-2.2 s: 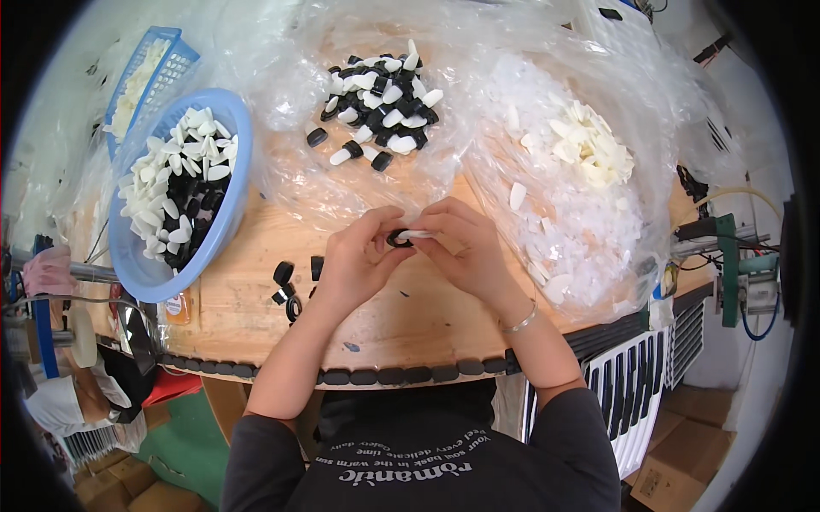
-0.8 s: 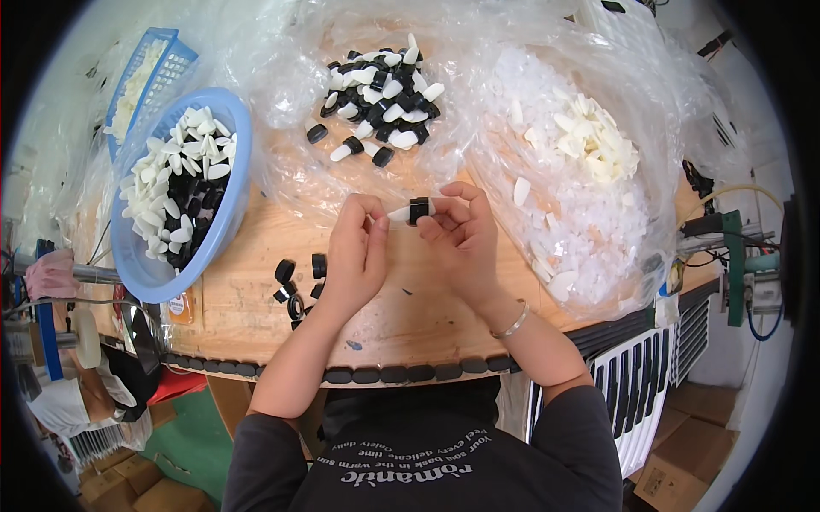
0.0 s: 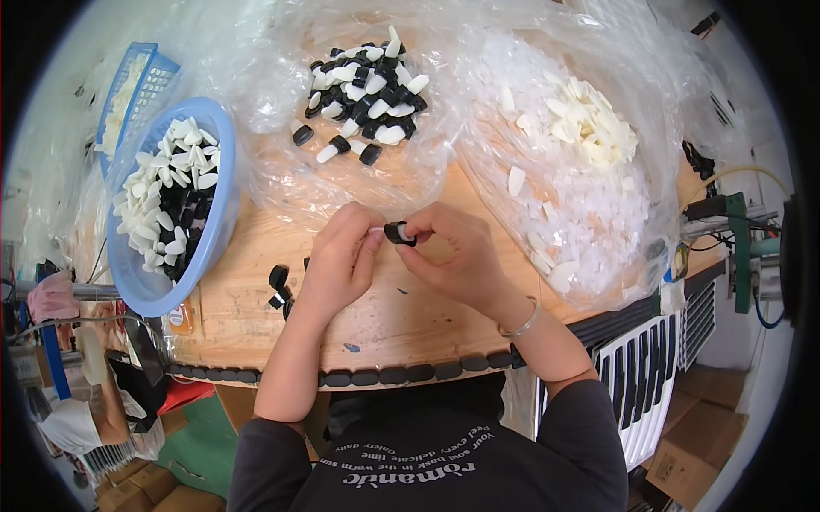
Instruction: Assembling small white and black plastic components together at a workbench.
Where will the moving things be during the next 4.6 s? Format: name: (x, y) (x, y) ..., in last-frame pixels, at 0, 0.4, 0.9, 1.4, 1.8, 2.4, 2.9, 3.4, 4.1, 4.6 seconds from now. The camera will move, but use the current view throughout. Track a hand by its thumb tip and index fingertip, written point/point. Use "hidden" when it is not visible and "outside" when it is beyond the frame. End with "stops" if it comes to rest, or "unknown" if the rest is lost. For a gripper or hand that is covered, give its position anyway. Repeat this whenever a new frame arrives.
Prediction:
black plastic ring: (398, 233) (399, 227) (403, 244) (404, 231) (390, 227) (386, 225) (397, 229) (400, 226) (392, 243) (405, 254)
white plastic tip: (379, 232) (381, 230) (383, 242) (403, 230) (390, 227) (385, 225) (397, 229) hidden hidden hidden
pile of assembled black and white parts: (364, 93) (364, 93) (364, 93) (364, 93) (364, 93) (364, 93) (364, 93) (364, 93) (358, 90) (363, 47)
left hand: (374, 234)/(382, 225) (379, 232)/(386, 231) (379, 242)/(387, 233) (394, 239)/(393, 208) (389, 240)/(379, 207) (387, 240)/(380, 207) (390, 243)/(388, 210) (399, 241)/(394, 207) (395, 257)/(389, 224) (404, 268)/(399, 239)
right hand: (404, 245)/(410, 233) (405, 245)/(410, 228) (411, 258)/(410, 245) (410, 245)/(416, 225) (409, 236)/(418, 212) (536, 161)/(543, 163) (534, 210)/(540, 209) (471, 106)/(477, 82) (380, 138)/(346, 107) (377, 118)/(356, 86)

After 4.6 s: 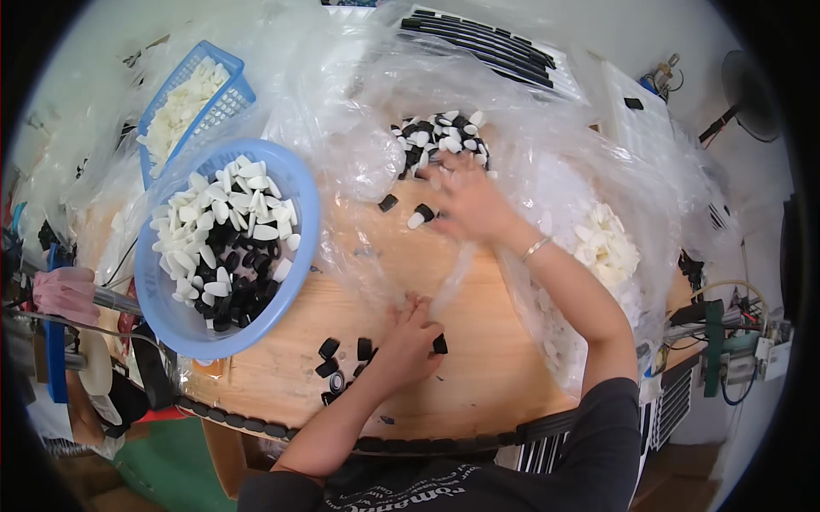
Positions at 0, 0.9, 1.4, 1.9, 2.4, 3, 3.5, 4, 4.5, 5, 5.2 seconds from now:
black plastic ring: (439, 344) (437, 350) (436, 346) (438, 321) (449, 316) (465, 342) (453, 330) (457, 335) stops
white plastic tip: hidden hidden hidden hidden (449, 316) (466, 342) (452, 330) (454, 333) stops
translucent plastic insert: hidden hidden hidden (539, 292) (519, 302) (481, 321) (479, 333) (466, 340) (473, 341) (479, 363) (479, 345)
left hand: (436, 356)/(437, 331) (432, 365)/(440, 336) (432, 359)/(435, 333) (438, 335)/(439, 310) (445, 330)/(448, 304) (455, 357)/(469, 325) (453, 339)/(455, 316) (455, 344)/(461, 323) stops
right hand: (437, 219)/(426, 184) (341, 232)/(332, 217) (558, 280)/(560, 273) (545, 303)/(547, 291) (608, 268)/(609, 263) (477, 320)/(479, 309) (491, 335)/(497, 327) (473, 342)/(484, 346) (472, 345)/(486, 349) (489, 347)/(496, 346) (486, 345)/(496, 346)

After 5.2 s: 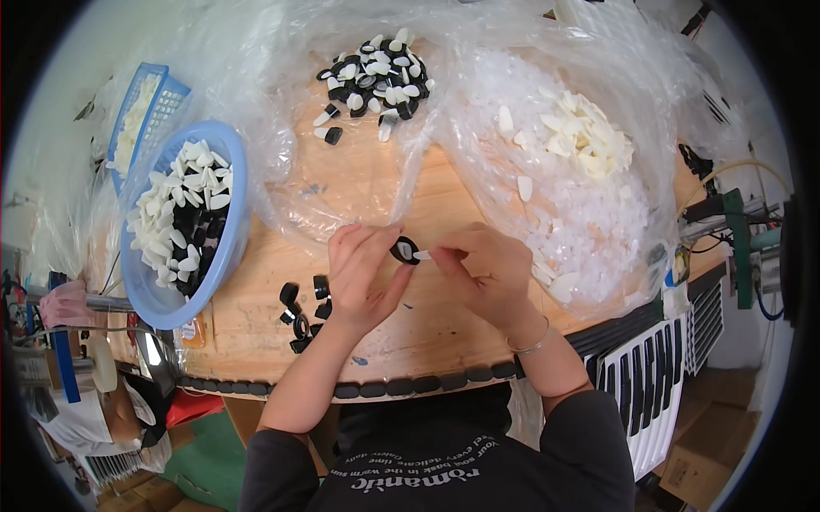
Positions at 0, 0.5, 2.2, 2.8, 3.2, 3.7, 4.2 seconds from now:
right hand: (432, 254)/(440, 252) (422, 254)/(437, 254) (419, 262)/(416, 244) (406, 261)/(399, 251) (406, 260)/(400, 253) (410, 239)/(398, 235) (488, 153)/(484, 152)

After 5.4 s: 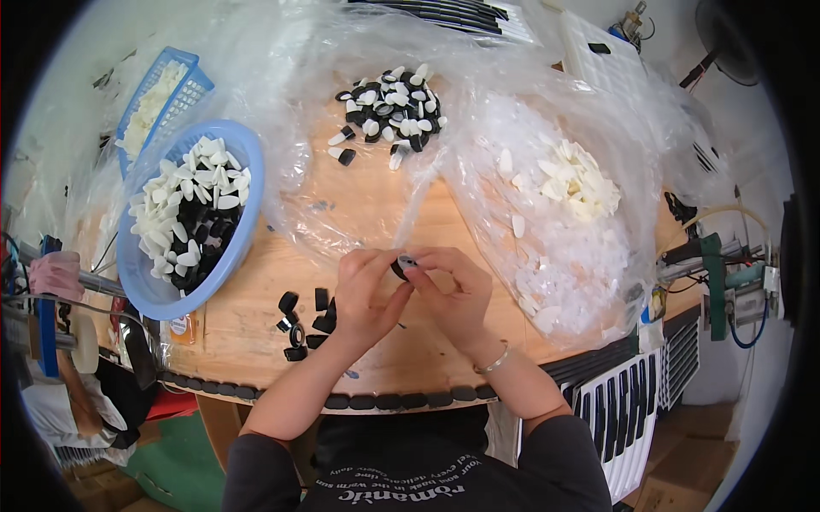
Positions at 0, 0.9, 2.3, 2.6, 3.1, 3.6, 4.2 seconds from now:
black plastic ring: (402, 268) (415, 287) (432, 254) (412, 248) hidden hidden hidden
white plastic tip: hidden hidden hidden hidden hidden (510, 212) (406, 275)
left hand: (404, 282)/(399, 252) (413, 292)/(415, 270) (389, 247)/(390, 255) (375, 273)/(367, 271) (321, 302)/(308, 298) (392, 285)/(389, 273) (394, 284)/(399, 263)
right hand: (412, 271)/(417, 255) (417, 276)/(422, 274) (436, 248)/(428, 238) (408, 241)/(406, 240) (533, 205)/(540, 203) (503, 226)/(512, 209) (409, 280)/(408, 270)

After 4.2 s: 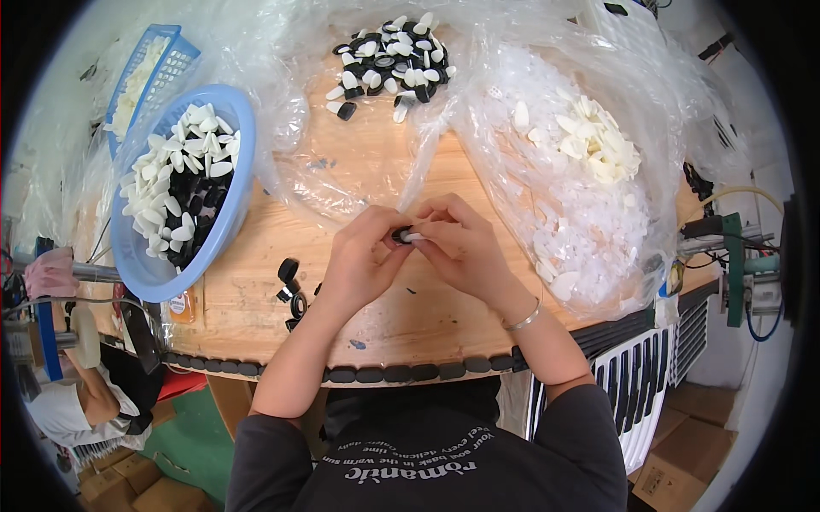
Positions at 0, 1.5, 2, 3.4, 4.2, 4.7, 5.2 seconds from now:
black plastic ring: (402, 236) (419, 212) (425, 214) (410, 155) (456, 166) (441, 207) (444, 223)
white plastic tip: (415, 237) (432, 212) (437, 215) (421, 152) (470, 166) (449, 206) (424, 226)
pile of assembled black and white parts: (393, 61) (393, 61) (393, 61) (392, 49) stops
left hand: (402, 246)/(407, 223) (365, 129)/(370, 110) (333, 154)/(331, 150) (412, 86)/(421, 68) (433, 164)/(437, 141) (421, 212)/(427, 206) (427, 230)/(428, 223)
right hand: (419, 242)/(418, 231) (423, 225)/(428, 193) (431, 226)/(434, 197) (414, 159)/(422, 133) (458, 174)/(474, 152) (445, 216)/(461, 189) (446, 239)/(472, 222)

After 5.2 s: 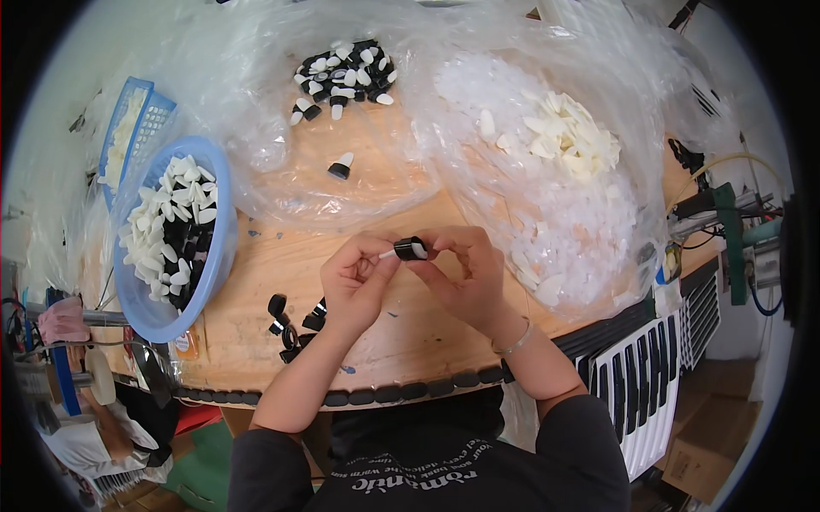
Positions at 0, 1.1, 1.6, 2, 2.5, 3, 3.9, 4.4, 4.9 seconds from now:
white plastic tip: (389, 253) (384, 246) (391, 252) (391, 253) (384, 249) (394, 248) (397, 252) (413, 248) (393, 251)
left hand: (394, 256)/(393, 250) (398, 260)/(391, 232) (402, 264)/(403, 236) (403, 265)/(407, 240) (399, 261)/(398, 233) (397, 256)/(399, 239) (396, 258)/(398, 250) (405, 260)/(398, 225) (400, 260)/(397, 232)
right hand: (414, 263)/(433, 244) (413, 258)/(420, 249) (424, 251)/(423, 246) (427, 248)/(428, 243) (415, 261)/(419, 249) stops

